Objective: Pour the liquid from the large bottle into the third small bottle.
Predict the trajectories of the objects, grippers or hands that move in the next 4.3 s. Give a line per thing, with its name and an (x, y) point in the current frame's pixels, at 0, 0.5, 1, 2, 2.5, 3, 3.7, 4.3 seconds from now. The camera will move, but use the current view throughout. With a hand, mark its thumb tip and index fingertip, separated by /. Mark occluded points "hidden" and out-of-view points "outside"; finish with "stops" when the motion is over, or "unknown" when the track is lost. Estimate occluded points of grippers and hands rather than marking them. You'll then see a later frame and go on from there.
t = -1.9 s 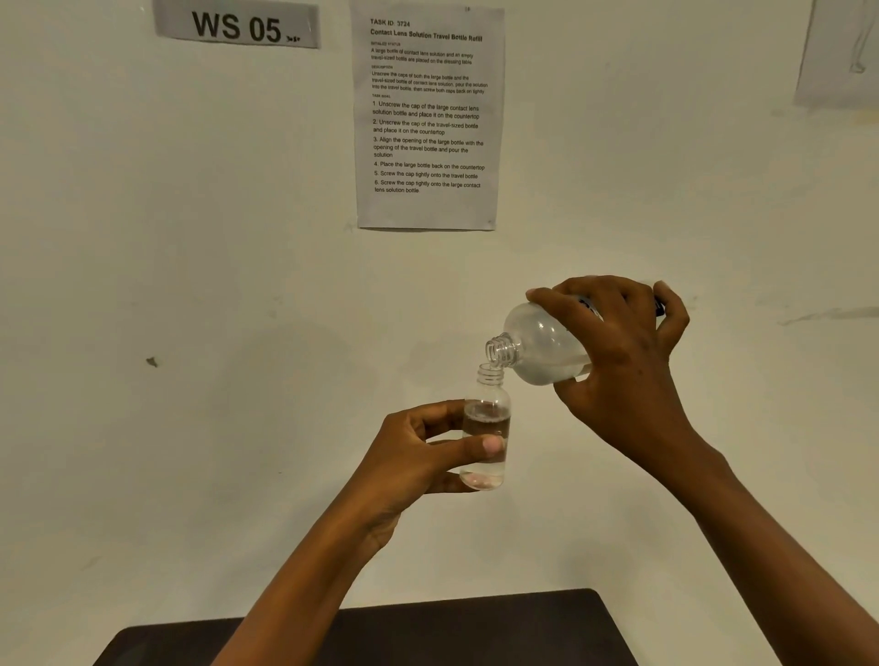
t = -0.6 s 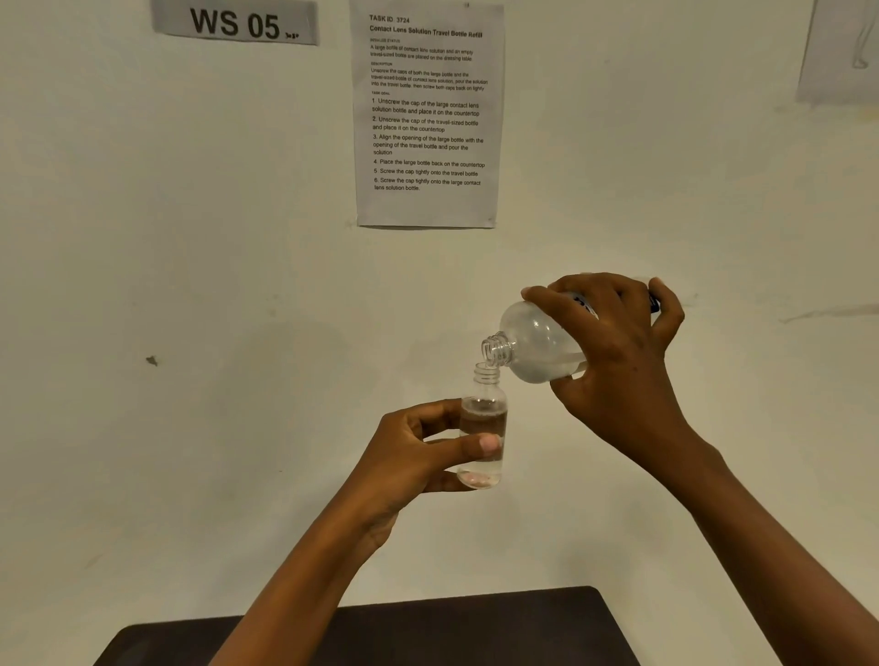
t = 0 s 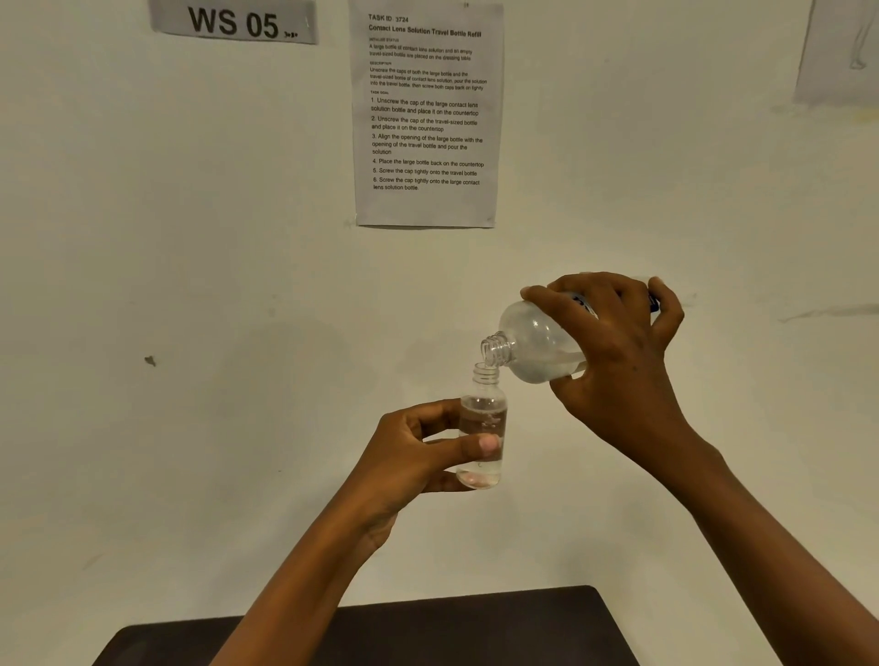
large clear bottle: (562, 335) (562, 335) (562, 336) (558, 338) (559, 339) (561, 339) (562, 338) (552, 376)
small clear bottle: (482, 430) (482, 431) (482, 431) (481, 431) (480, 432) (483, 433) (483, 434) (477, 459)
left hand: (495, 441)/(490, 400) (494, 438)/(489, 401) (496, 440)/(491, 401) (494, 444)/(489, 403) (491, 442)/(486, 406) (493, 441)/(488, 403) (495, 439)/(488, 401) (486, 459)/(480, 422)
right hand: (549, 367)/(532, 292) (552, 366)/(531, 292) (550, 366)/(531, 294) (548, 368)/(528, 296) (553, 368)/(528, 298) (551, 371)/(530, 297) (552, 369)/(531, 296) (544, 407)/(528, 330)

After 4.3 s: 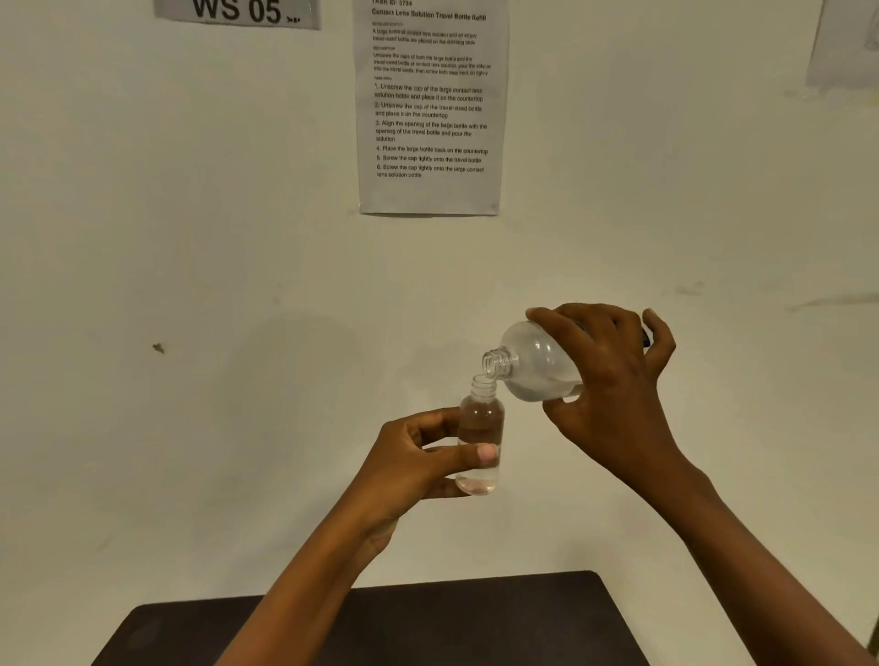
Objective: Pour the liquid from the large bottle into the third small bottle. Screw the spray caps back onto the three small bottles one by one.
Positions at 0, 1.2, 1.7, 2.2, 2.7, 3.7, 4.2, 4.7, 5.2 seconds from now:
large clear bottle: (555, 360) outside outside outside outside stops
small clear bottle: (479, 439) outside outside stops
left hand: (489, 442)/(483, 406) outside outside outside outside outside outside outside outside
right hand: (547, 392)/(531, 315) outside outside outside outside outside outside outside outside

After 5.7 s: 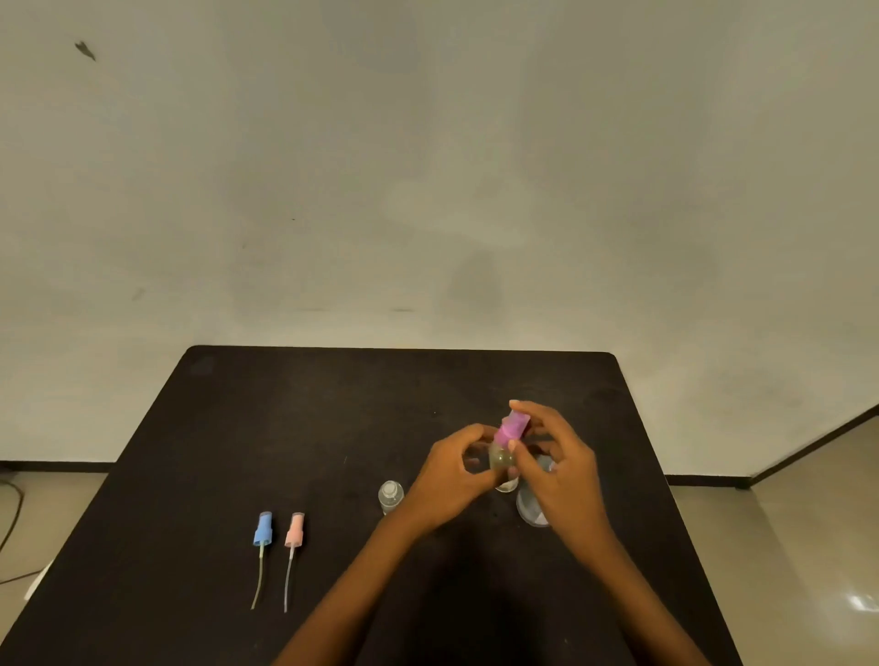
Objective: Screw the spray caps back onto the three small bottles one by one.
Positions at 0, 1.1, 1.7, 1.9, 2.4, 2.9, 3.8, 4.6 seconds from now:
small pale yellow bottle: (504, 466) (512, 469) (517, 472) stops
purple spray cap: (512, 427) (532, 412) (542, 419) (544, 421) (545, 427) (546, 425) (547, 426) (539, 426)
left hand: (520, 465)/(514, 440) (542, 465)/(530, 410) (547, 468)/(535, 420) (545, 471)/(537, 422) (553, 476)/(542, 422) (554, 478)/(542, 425) (553, 479)/(544, 427) (551, 479)/(537, 419)
right hand: (507, 445)/(515, 406) (543, 440)/(548, 361) (544, 442)/(547, 356) (527, 443)/(546, 373) (556, 453)/(559, 370) (542, 438)/(551, 375) (531, 458)/(547, 377) (548, 446)/(541, 377)

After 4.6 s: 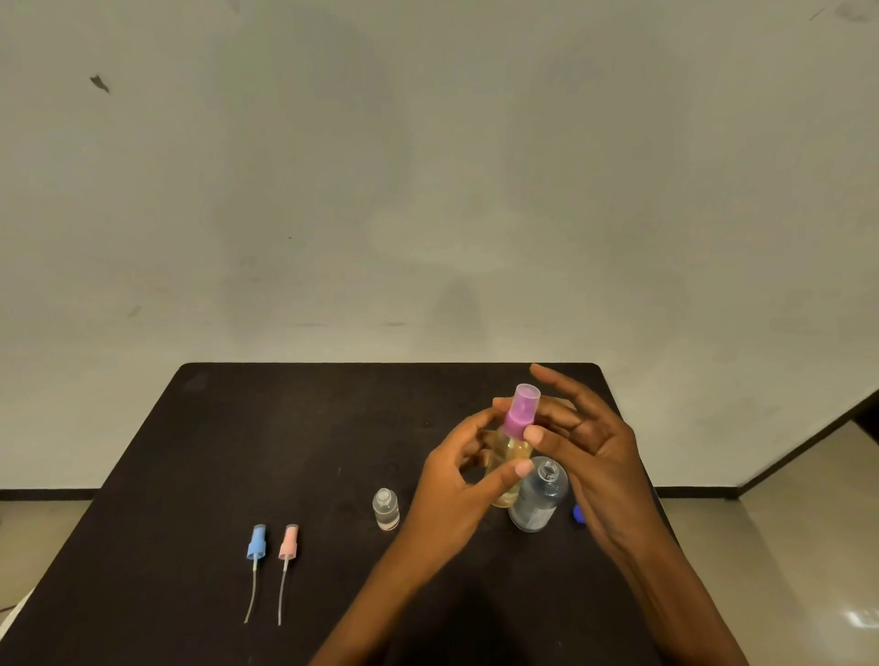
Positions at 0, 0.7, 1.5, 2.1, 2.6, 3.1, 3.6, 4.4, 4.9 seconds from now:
small pale yellow bottle: (507, 466) (488, 457) (496, 483) (490, 486) (474, 500) (465, 504) stops
purple spray cap: (522, 411) (505, 411) (533, 440) (527, 445) (484, 466) (468, 479) (471, 484) (478, 486) hidden
left hand: (536, 463)/(521, 410) (513, 457)/(508, 415) (534, 489)/(536, 451) (528, 488)/(530, 459) (415, 496)/(416, 474) (436, 511)/(439, 479) (454, 478)/(467, 461) (359, 478)/(364, 462) (299, 547)/(304, 527)
right hand: (530, 427)/(524, 370) (494, 440)/(528, 416) (494, 436)/(523, 464) (489, 431)/(515, 465) (468, 486)/(486, 476) (466, 491)/(472, 486) (469, 483)/(468, 479) (474, 490)/(470, 465) (442, 492)/(436, 457)

